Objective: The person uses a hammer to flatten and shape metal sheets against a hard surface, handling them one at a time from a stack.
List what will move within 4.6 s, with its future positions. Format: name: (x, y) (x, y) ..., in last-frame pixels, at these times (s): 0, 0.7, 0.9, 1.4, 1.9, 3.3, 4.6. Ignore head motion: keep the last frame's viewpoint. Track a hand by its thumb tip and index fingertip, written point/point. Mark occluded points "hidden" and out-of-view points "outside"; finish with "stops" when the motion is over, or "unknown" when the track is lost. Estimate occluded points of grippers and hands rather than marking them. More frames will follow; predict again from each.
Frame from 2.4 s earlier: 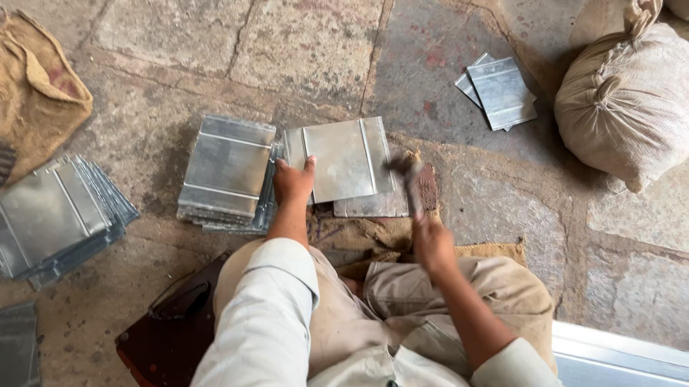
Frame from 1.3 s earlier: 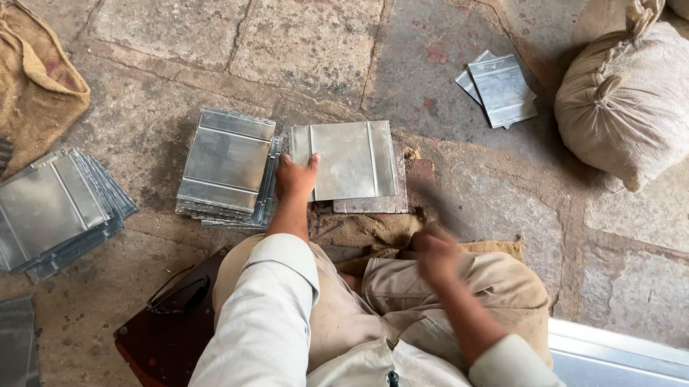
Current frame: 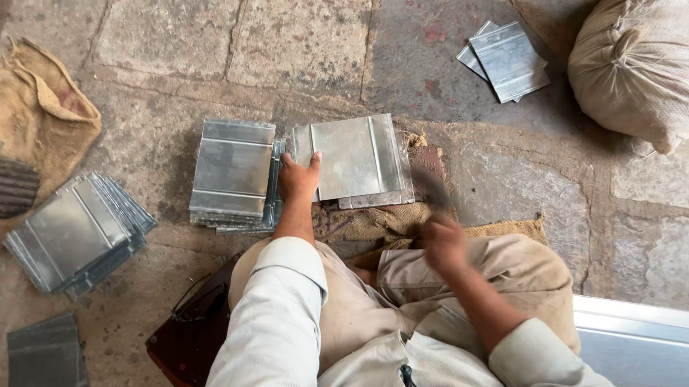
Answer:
ball-peen hammer: (436, 202) (401, 197) (420, 151) (396, 198) (569, 262) (439, 194) (427, 187)
right hand: (429, 210)/(424, 223) (417, 211)/(416, 227) (436, 183)/(431, 207) (406, 214)/(412, 234) (537, 251)/(496, 218) (436, 199)/(426, 216) (426, 199)/(427, 201)

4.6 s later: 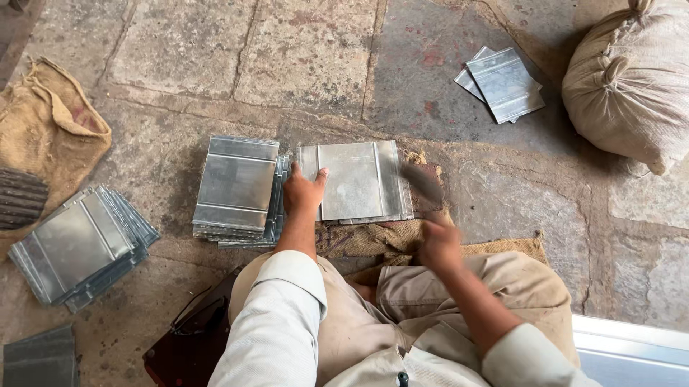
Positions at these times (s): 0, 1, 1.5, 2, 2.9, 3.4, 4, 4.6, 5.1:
ball-peen hammer: (428, 200) (524, 122) (404, 164) (401, 190) (459, 117) (406, 179) (400, 193) (454, 200) (571, 174)
grooved metal sheet: (350, 181) (350, 183) (347, 182) (348, 186) (352, 188) (350, 188) (352, 192) stops
right hand: (427, 212)/(428, 213) (503, 182)/(483, 190) (420, 194)/(420, 213) (422, 208)/(421, 222) (469, 171)/(459, 187) (421, 197)/(422, 210) (416, 205)/(419, 216) (437, 215)/(434, 207) (507, 207)/(480, 193)

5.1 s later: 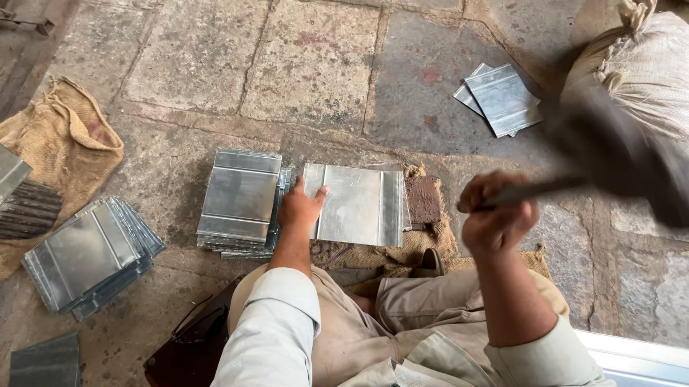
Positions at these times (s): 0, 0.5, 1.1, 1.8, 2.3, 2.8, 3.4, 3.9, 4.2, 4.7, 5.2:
ball-peen hammer: (565, 181) (447, 123) (413, 151) (436, 137) (419, 171) (421, 166) (427, 198) (404, 233) (487, 206) (423, 206) (410, 227)
grooved metal sheet: (353, 204) (351, 204) (352, 206) (352, 207) (351, 203) (351, 199) (343, 187) (339, 188) (340, 186) stops
left hand: (329, 189)/(298, 176) (328, 191)/(299, 171) (327, 190)/(298, 170) (327, 191)/(298, 174) (326, 190)/(299, 179) (324, 187)/(294, 179) (314, 179)/(287, 181) (309, 177)/(288, 176) (306, 172)/(290, 166) stops
right hand: (503, 213)/(478, 201) (455, 171)/(448, 187) (431, 178)/(425, 199) (444, 175)/(441, 190) (427, 198)/(429, 210) (433, 196)/(431, 210) (436, 228)/(436, 238) (426, 252)/(431, 264) (478, 237)/(464, 231) (425, 225)/(430, 229) (418, 235)/(425, 240)

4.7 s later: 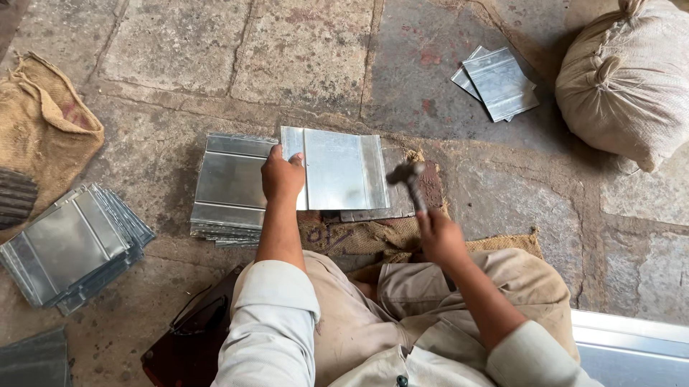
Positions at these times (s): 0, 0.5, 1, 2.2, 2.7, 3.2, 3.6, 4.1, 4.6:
ball-peen hammer: (416, 195) (403, 216) (440, 203) (436, 208) (475, 193) (466, 174) (424, 168) (408, 195) (413, 193)
right hand: (418, 214)/(422, 218) (412, 224)/(417, 229) (427, 215)/(425, 218) (429, 216)/(428, 219) (463, 214)/(447, 209) (462, 199)/(449, 208) (432, 188)/(430, 207) (412, 206)/(418, 224) (420, 206)/(420, 219)

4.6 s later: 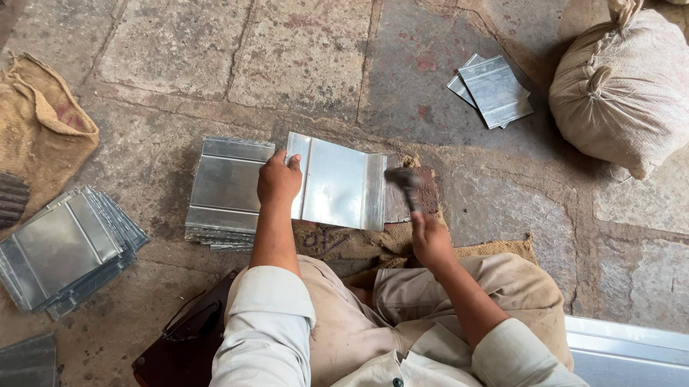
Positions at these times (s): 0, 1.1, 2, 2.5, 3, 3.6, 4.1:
ball-peen hammer: (410, 198) (446, 191) (430, 161) (412, 181) (422, 177) (439, 224) (432, 226)
left hand: (297, 156)/(285, 154) (313, 167)/(283, 146) (314, 168)/(286, 148) (314, 169)/(287, 153) (312, 170)/(289, 155) (298, 163)/(287, 169) (293, 207)/(306, 198)
right hand: (417, 211)/(417, 224) (443, 211)/(430, 217) (437, 187)/(433, 208) (418, 196)/(421, 214) (422, 195)/(421, 211) (439, 218)/(437, 236) (433, 221)/(431, 238)

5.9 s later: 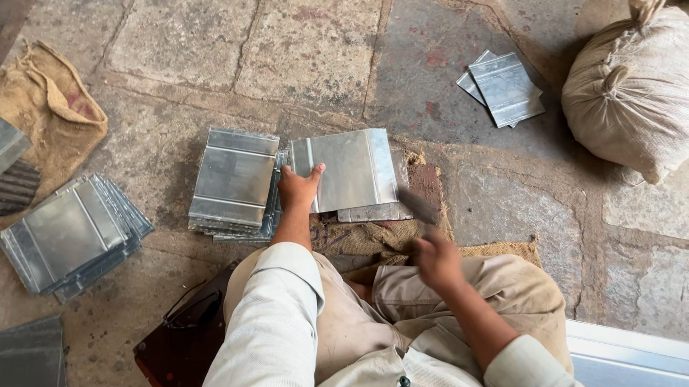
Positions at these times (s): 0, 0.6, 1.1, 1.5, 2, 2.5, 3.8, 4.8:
ball-peen hammer: (424, 220) (463, 253) (617, 275) (446, 191) (408, 213) (486, 258) (439, 227) (562, 172)
grooved metal sheet: (342, 171) (344, 173) (344, 174) (343, 172) (346, 176) (348, 177) (349, 181) (350, 184)
right hand: (425, 237)/(422, 237) (447, 245)/(437, 235) (564, 275)/(537, 245) (451, 221)/(444, 229) (424, 231)/(423, 244) (459, 253)/(450, 247) (428, 238)/(430, 245) (533, 223)/(501, 229)

